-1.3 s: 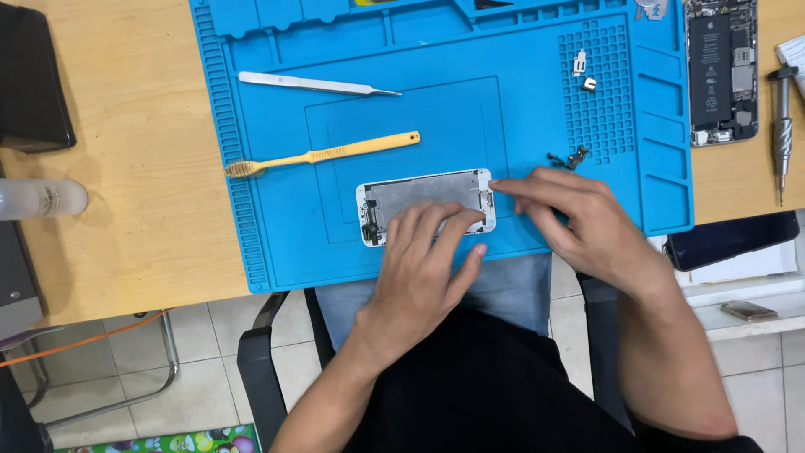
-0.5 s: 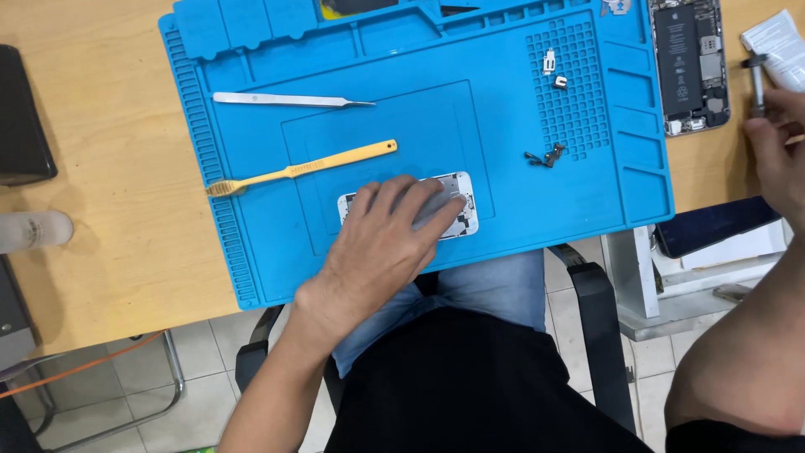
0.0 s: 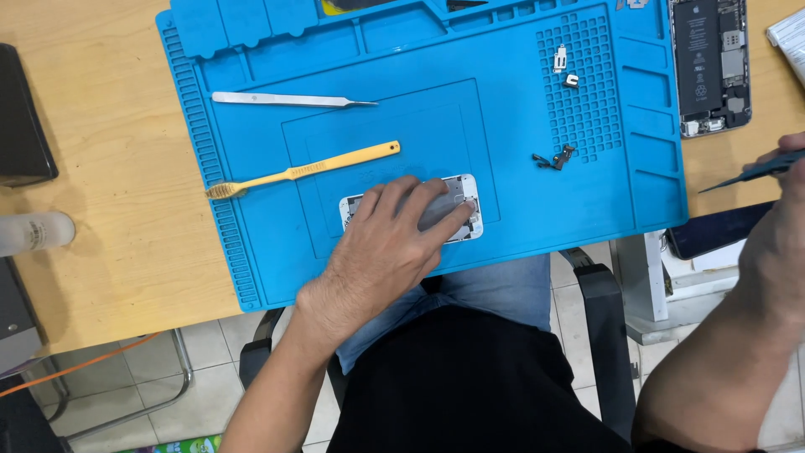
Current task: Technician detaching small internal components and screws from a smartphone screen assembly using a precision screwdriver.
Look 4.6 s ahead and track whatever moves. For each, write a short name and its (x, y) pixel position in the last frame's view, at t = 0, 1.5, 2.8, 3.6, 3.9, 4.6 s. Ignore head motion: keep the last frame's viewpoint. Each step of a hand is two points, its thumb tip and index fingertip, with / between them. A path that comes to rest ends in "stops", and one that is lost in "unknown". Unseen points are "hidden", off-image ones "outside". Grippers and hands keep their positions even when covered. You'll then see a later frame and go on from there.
silver precision screwdriver with black cap: (774, 166) outside (697, 11) (702, 16) (707, 17) outside
left hand: (431, 241)/(467, 205) (345, 247)/(329, 220) (326, 234)/(326, 227) stops
right hand: (801, 162)/(780, 146) (786, 81)/(800, 66) (707, 10)/(718, 1) (717, 8)/outside (722, 5)/(723, 5) (673, 9)/outside

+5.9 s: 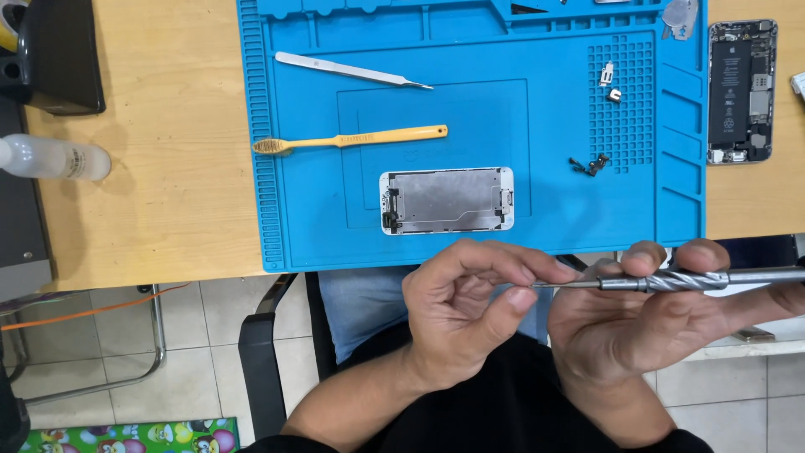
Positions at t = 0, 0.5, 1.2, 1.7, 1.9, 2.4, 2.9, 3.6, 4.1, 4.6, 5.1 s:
silver precision screwdriver with black cap: (682, 281) (683, 291) (669, 263) (594, 168) (578, 176) (555, 185) (543, 175) (534, 179) (696, 269) (478, 295) (467, 294)
left hand: (525, 294)/(526, 277) (515, 299)/(524, 282) (498, 261)/(490, 222) (487, 221)/(504, 194) (484, 227)/(504, 192) (484, 229)/(503, 195) (482, 231)/(500, 195) (483, 225)/(503, 192) (481, 227)/(495, 197) (482, 233)/(502, 207) (479, 234)/(502, 204)
right hand: (675, 289)/(794, 284) (664, 308)/(788, 306) (659, 259)/(744, 250) (576, 171)/(663, 160) (562, 178)/(637, 169) (537, 199)/(595, 189) (517, 196)/(577, 168) (507, 189)/(553, 165) (644, 263)/(759, 271) (475, 307)/(489, 272) (463, 307)/(470, 272)

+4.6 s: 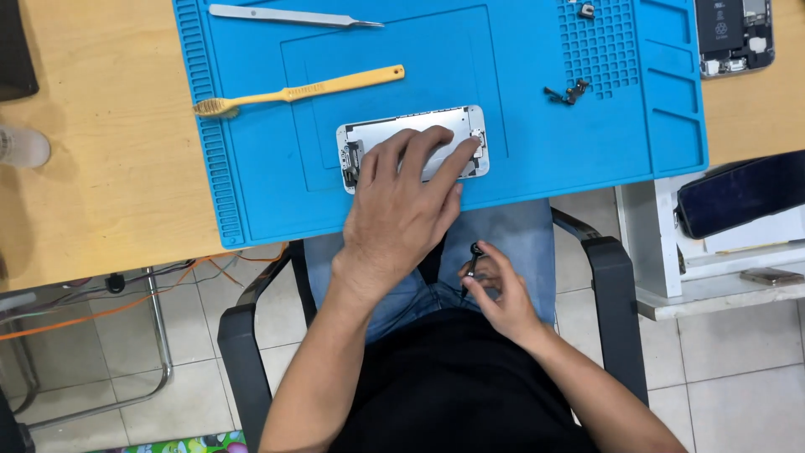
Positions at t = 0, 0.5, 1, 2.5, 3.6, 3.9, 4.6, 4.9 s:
silver precision screwdriver with black cap: (472, 267) (459, 266) (450, 265) (456, 268) (637, 252) (643, 276) (670, 177) (585, 71)
left hand: (456, 181)/(473, 146) (454, 183)/(473, 143) (460, 180)/(471, 139) outside (452, 294)/(458, 276) (454, 305)/(458, 288) (457, 219)/(444, 171) (473, 180)/(472, 138)
right hand: (470, 280)/(481, 241) (457, 281)/(461, 243) (451, 283)/(451, 243) (456, 288)/(452, 245) (612, 268)/(740, 241) (617, 293)/(753, 270) (644, 172)/(691, 154) (569, 79)/(696, 27)

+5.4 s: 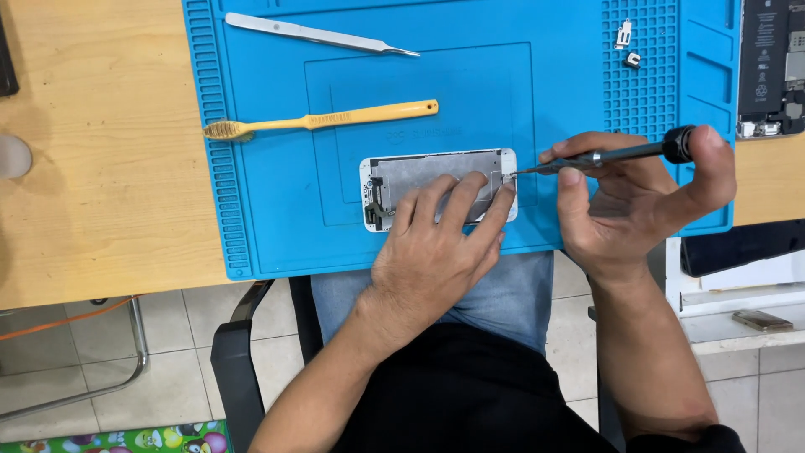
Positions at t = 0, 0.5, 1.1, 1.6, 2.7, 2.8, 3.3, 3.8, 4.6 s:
silver precision screwdriver with black cap: (601, 157) (582, 161) (577, 146) (573, 153) (562, 148) (560, 147) (569, 148) (571, 146) (771, 133)
left hand: (497, 224)/(507, 186) (497, 223)/(506, 185) (492, 224)/(505, 186) (491, 222)/(506, 188) (481, 231)/(508, 201) (479, 235)/(508, 201) (479, 237)/(516, 203) (484, 232)/(513, 201) (491, 231)/(511, 190)
right hand: (571, 161)/(690, 140) (553, 173)/(642, 150) (558, 161)/(640, 126) (546, 164)/(631, 133) (529, 168)/(598, 125) (527, 167)/(596, 123) (534, 165)/(613, 121) (536, 163)/(620, 119) (754, 120)/(779, 113)

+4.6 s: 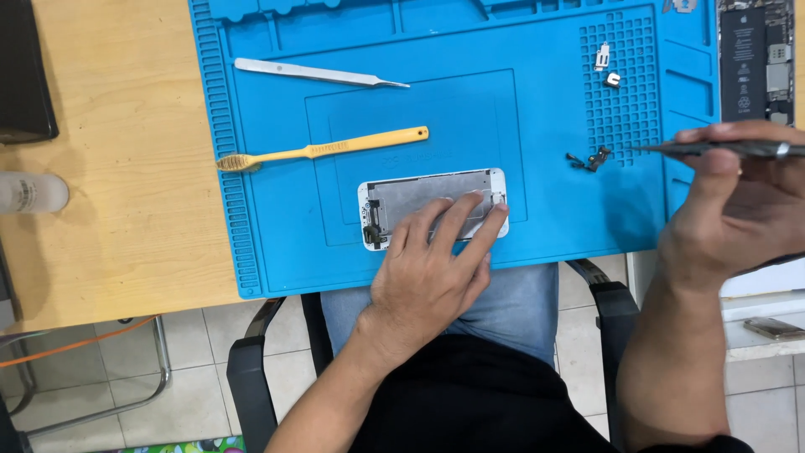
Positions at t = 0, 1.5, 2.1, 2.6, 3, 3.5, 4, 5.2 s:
silver precision screwdriver with black cap: (736, 148) (778, 29) (783, 35) (647, 285) (645, 304) (635, 302) (664, 187) (552, 216)
left hand: (483, 247)/(498, 208) (476, 253)/(504, 219) (486, 250)/(499, 218) (506, 348)/(502, 306) (504, 374)/(504, 346) (490, 351)/(493, 339) (483, 267)/(480, 237) (484, 257)/(496, 220)
right hand: (719, 137)/(742, 130) (755, 21)/outside (763, 33)/outside (651, 294)/(775, 281) (639, 323)/(764, 294) (624, 319)/(755, 308) (619, 190)/(804, 198) (532, 229)/(595, 220)

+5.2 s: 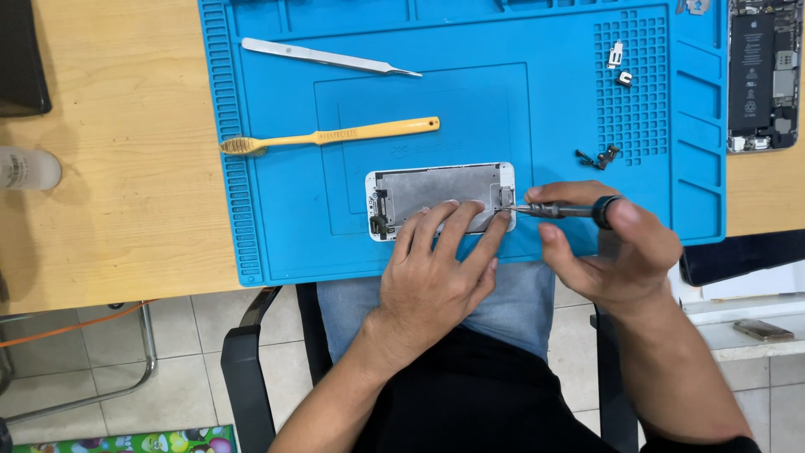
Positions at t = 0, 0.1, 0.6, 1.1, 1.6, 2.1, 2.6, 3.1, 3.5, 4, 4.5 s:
silver precision screwdriver with black cap: (563, 210) (549, 211) (560, 189) (557, 192) (553, 197) (568, 188) (497, 46) (473, 37) stops
small black flex cable: (597, 159) (597, 159) (597, 159) (597, 159) (597, 159) (597, 159) (597, 159) (597, 159) (597, 159) (609, 162) (587, 173)
left hand: (489, 250)/(504, 213) (489, 251)/(502, 214) (487, 250)/(502, 215) (485, 248)/(503, 214) (487, 248)/(503, 213) (485, 248)/(501, 216) (485, 251)/(504, 214) (519, 237)/(524, 213) (574, 152)/(590, 148) (592, 172)/(591, 176) (494, 234)/(494, 226)
right hand: (542, 223)/(615, 213) (527, 227)/(587, 218) (543, 205)/(606, 182) (539, 204)/(604, 185) (534, 204)/(599, 193) (548, 191)/(638, 169) (493, 62)/outside (751, 45)/(777, 3) (650, 162)/(652, 137) (667, 165)/(665, 147) (595, 175)/(600, 174)

